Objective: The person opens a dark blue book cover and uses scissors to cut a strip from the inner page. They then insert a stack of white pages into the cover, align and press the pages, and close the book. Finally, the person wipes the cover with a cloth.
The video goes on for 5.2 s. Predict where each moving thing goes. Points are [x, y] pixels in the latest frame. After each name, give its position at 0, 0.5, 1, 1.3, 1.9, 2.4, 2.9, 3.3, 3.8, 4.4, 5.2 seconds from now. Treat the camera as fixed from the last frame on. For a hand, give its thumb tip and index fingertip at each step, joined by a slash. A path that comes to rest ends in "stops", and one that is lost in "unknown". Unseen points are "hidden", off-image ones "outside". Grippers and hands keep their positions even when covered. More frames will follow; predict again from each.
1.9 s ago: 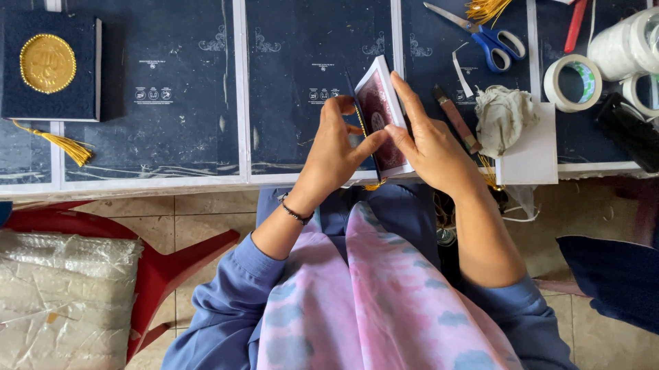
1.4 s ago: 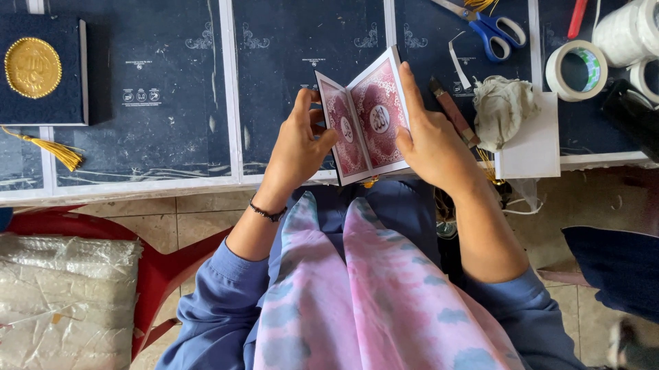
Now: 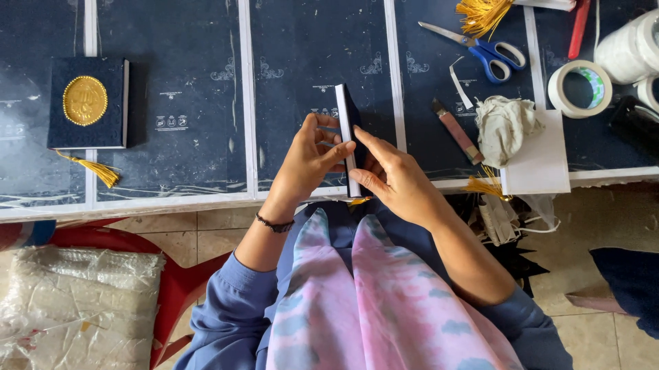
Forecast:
dark blue book with gold medallion and tassel: [350, 141] [345, 144] [325, 152] [324, 152] [360, 164] [349, 147] [348, 149] [349, 147] [349, 146] [345, 144] [381, 139]
left hand: [354, 144]/[337, 124] [342, 148]/[331, 130] [295, 152]/[294, 141] [300, 161]/[287, 136] [312, 158]/[319, 149] [311, 150]/[314, 131] [331, 162]/[315, 136] [332, 155]/[317, 148] [331, 142]/[316, 152] [328, 141]/[312, 148] [314, 147]/[315, 132]
right hand: [353, 172]/[354, 130] [356, 168]/[349, 137] [357, 177]/[357, 150] [354, 177]/[355, 151] [453, 132]/[401, 149] [386, 165]/[382, 145] [381, 167]/[382, 143] [382, 168]/[381, 142] [378, 165]/[380, 137] [373, 167]/[376, 137] [407, 169]/[414, 161]

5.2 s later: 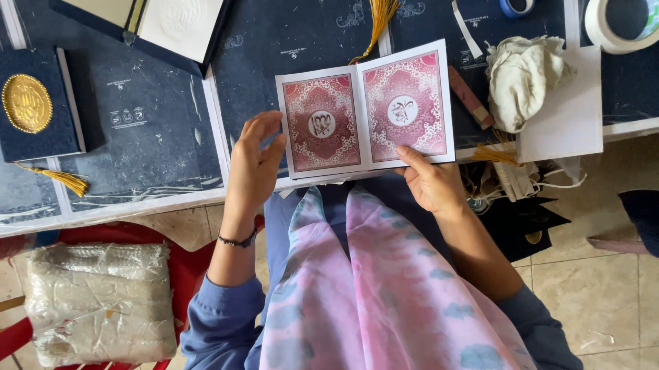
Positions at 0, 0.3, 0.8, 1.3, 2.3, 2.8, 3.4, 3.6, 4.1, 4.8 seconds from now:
dark blue book with gold medallion and tassel: [364, 113] [365, 112] [362, 103] [366, 97] [379, 103] [381, 101] [327, 124] stops
left hand: [284, 134]/[284, 114] [280, 135]/[269, 113] [284, 115]/[276, 88] [275, 99]/[276, 80] [324, 70]/[311, 47] [333, 98]/[321, 62] [287, 146]/[278, 113] [286, 148]/[283, 118] [311, 144]/[285, 133] [304, 133]/[294, 139]
right hand: [400, 145]/[408, 135] [403, 144]/[414, 121] [408, 117]/[406, 98] [423, 105]/[414, 94] [432, 123]/[435, 121] [416, 138]/[423, 135] [337, 179]/[340, 130] [315, 186]/[328, 145] [363, 154]/[360, 133] [497, 85]/[521, 52]

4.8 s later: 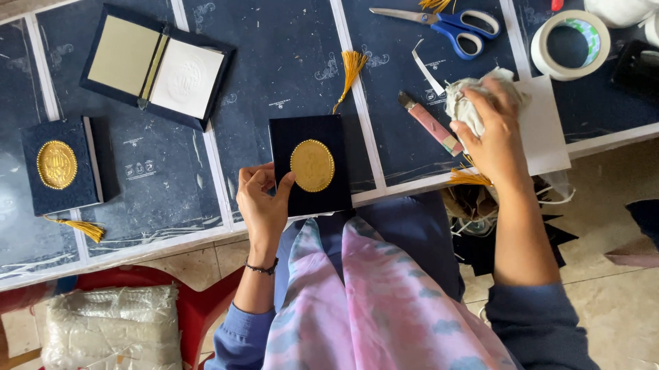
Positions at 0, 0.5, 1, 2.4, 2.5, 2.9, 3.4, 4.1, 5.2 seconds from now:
dark blue book with gold medallion and tassel: [310, 165] [308, 163] [307, 162] [302, 153] [302, 152] [306, 152] [307, 155] [313, 166] [335, 166]
crumpled white cloth: [482, 101] [376, 189] [356, 183] [334, 138] [346, 181] [333, 105] [350, 202] [496, 89] [496, 89]
left hand: [291, 173]/[282, 179] [287, 171]/[280, 177] [287, 169]/[279, 176] [273, 158]/[272, 170] [275, 158]/[273, 169] [281, 159]/[277, 168] [278, 158]/[275, 166] [290, 165]/[274, 157] [300, 181]/[316, 166]
right hand: [457, 118]/[472, 90] [378, 188]/[380, 173] [347, 192]/[347, 181] [337, 151]/[337, 141] [343, 187]/[341, 177] [333, 112]/[336, 105] [359, 205]/[358, 196] [334, 182]/[347, 157] [362, 169]/[372, 172]

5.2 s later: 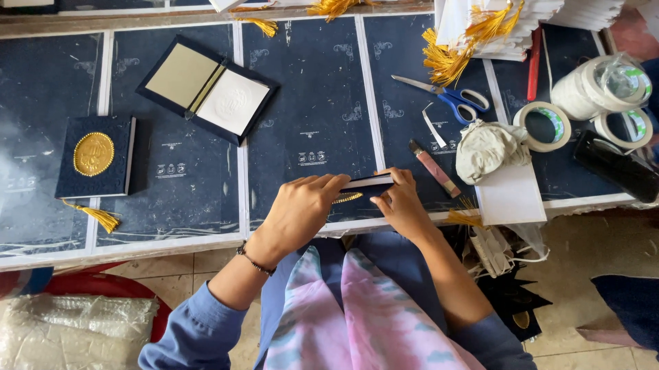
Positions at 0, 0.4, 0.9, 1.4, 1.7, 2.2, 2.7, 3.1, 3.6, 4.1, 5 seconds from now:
dark blue book with gold medallion and tassel: [355, 189] [355, 185] [344, 191] [342, 190] [342, 190] [344, 186] [337, 187] [338, 183] [340, 185] stops
crumpled white cloth: [489, 150] [489, 150] [489, 150] [489, 150] [489, 150] [490, 142] [379, 213] [367, 148] [373, 183] [374, 228] [482, 137]
left hand: [332, 191]/[347, 180] [338, 195]/[352, 191] [324, 219]/[310, 192] [330, 213]/[310, 186] [329, 191]/[304, 185] [331, 187]/[316, 194] [322, 187]/[312, 196] [322, 185]/[311, 193] [322, 187]/[311, 196] [323, 186]/[315, 190] [325, 202]/[308, 186]
right hand: [373, 199]/[381, 203] [414, 221]/[409, 218] [376, 209]/[376, 192] [371, 209]/[374, 190] [372, 209]/[374, 187] [483, 148]/[490, 137] [375, 223]/[374, 206] [367, 152]/[367, 145] [373, 189]/[372, 180] [376, 238]/[371, 224] [363, 205]/[372, 186]

